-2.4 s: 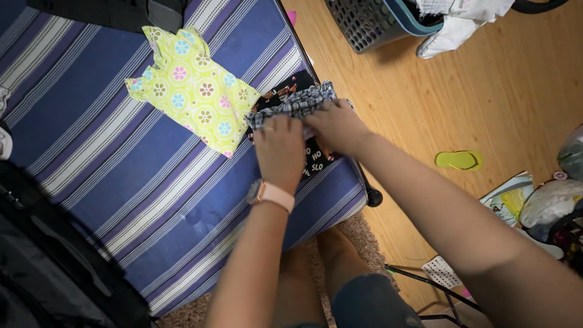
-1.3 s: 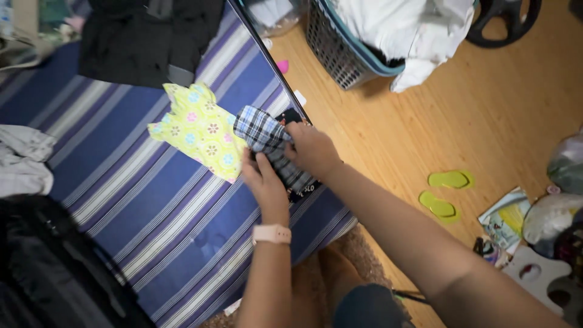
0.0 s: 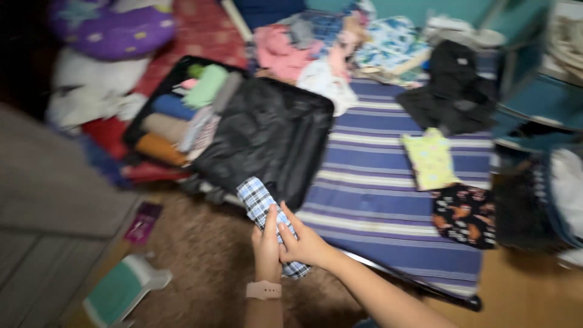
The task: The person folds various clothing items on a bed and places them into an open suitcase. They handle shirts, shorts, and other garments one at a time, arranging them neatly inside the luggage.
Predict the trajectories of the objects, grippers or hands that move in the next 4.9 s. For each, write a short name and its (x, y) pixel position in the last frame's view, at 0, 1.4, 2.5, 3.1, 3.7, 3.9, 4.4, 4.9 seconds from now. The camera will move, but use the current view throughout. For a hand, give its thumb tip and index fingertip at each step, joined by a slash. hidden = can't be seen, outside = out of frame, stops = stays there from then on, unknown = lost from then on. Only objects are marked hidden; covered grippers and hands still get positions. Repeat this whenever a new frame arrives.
blue plaid shorts: (271, 225) (147, 128) (198, 85) (194, 78) (189, 63) stops
left hand: (271, 208)/(277, 205) (129, 107)/(127, 105) (189, 71)/(192, 68) (190, 68)/(197, 58) (193, 67)/(195, 54) (193, 69)/(195, 55) (212, 90)/(219, 73) (258, 180)/(272, 166)
right hand: (278, 237)/(281, 202) (140, 122)/(144, 110) (188, 108)/(203, 103) (185, 91)/(197, 88) (179, 91)/(193, 83) (181, 91)/(194, 85) (203, 101)/(214, 94) (257, 193)/(263, 184)

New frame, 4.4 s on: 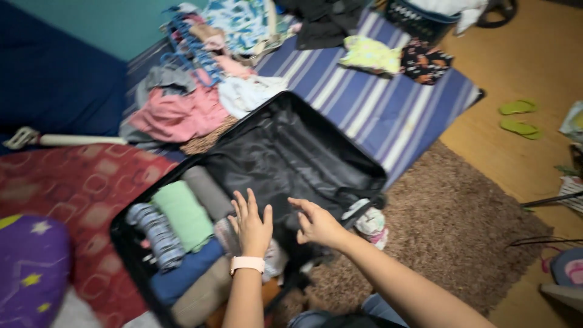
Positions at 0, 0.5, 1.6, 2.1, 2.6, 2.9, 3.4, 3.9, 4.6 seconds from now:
black Christmas-print shorts: (425, 62) (425, 62) (425, 62) (430, 62) (431, 77) (427, 78) (428, 73) (429, 73) (423, 88)
left hand: (269, 207)/(248, 189) (426, 189)/(413, 170) (463, 76)/(462, 68) (445, 79)/(445, 67) (443, 86)/(440, 83) (430, 84)/(425, 85) (448, 78)/(443, 68) (438, 73)/(431, 71) (441, 77)/(418, 88)
right hand: (299, 218)/(290, 203) (450, 193)/(433, 185) (480, 81)/(474, 70) (463, 75)/(454, 63) (453, 88)/(449, 87) (455, 80)/(453, 76) (449, 81)/(445, 77) (449, 73)/(447, 63) (442, 82)/(442, 79)

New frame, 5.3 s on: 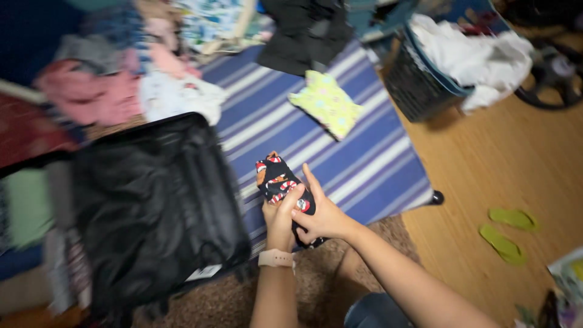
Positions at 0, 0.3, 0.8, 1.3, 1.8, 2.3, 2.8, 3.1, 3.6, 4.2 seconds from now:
black Christmas-print shorts: (290, 198) (179, 312) outside outside outside outside outside outside outside outside
left hand: (300, 185)/(290, 182) (193, 291)/(191, 276) outside outside outside outside outside outside outside outside
right hand: (297, 221)/(310, 172) (213, 305)/(200, 251) outside outside outside outside outside outside outside outside

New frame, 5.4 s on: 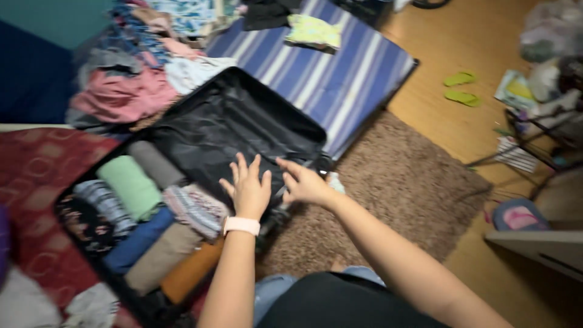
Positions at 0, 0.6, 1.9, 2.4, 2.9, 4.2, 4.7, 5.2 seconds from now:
yellow floral top: (313, 33) (313, 33) (321, 51) (318, 60) (310, 52) (314, 103) stops
left hand: (269, 174)/(258, 157) (383, 109)/(376, 92) (340, 33)/(335, 33) (348, 43)/(345, 40) (316, 30)/(322, 35) (325, 71)/(320, 63) (328, 101)/(323, 92) (326, 100)/(321, 91)
right hand: (283, 177)/(276, 161) (397, 112)/(394, 94) (356, 32)/(349, 24) (351, 45)/(354, 32) (334, 32)/(335, 24) (330, 84)/(326, 87) (337, 91)/(329, 89) (342, 85)/(329, 85)

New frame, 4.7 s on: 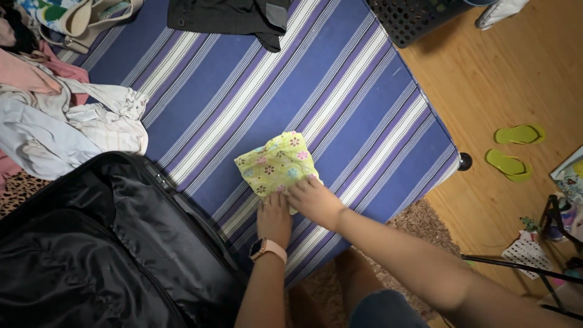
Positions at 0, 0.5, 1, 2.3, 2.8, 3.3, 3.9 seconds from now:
yellow floral top: (277, 169) (274, 169) (267, 159) (218, 138) outside outside outside
left hand: (287, 210)/(283, 192) (286, 205)/(280, 188) (275, 185)/(265, 180) (183, 146)/(229, 117) outside/(154, 285) outside outside
right hand: (303, 206)/(293, 196) (315, 197)/(296, 184) (298, 172)/(294, 163) (224, 164)/(236, 139) outside/(175, 323) outside outside

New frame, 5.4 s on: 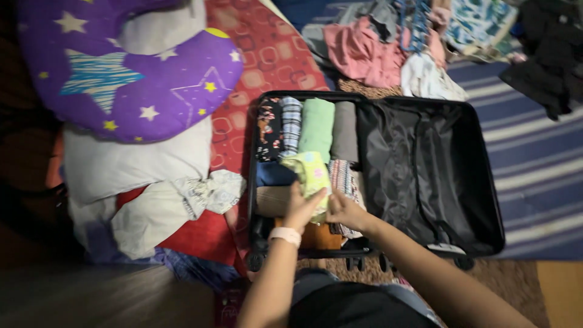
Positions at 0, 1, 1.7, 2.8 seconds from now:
yellow floral top: (311, 182) (311, 178) (319, 174) (363, 219)
left hand: (324, 190)/(304, 178) (329, 186)/(328, 165) (333, 180)/(327, 158) (551, 275)/(568, 260)
right hand: (324, 214)/(327, 187) (360, 206)/(361, 194) (354, 195)/(357, 178) (537, 277)/(545, 260)

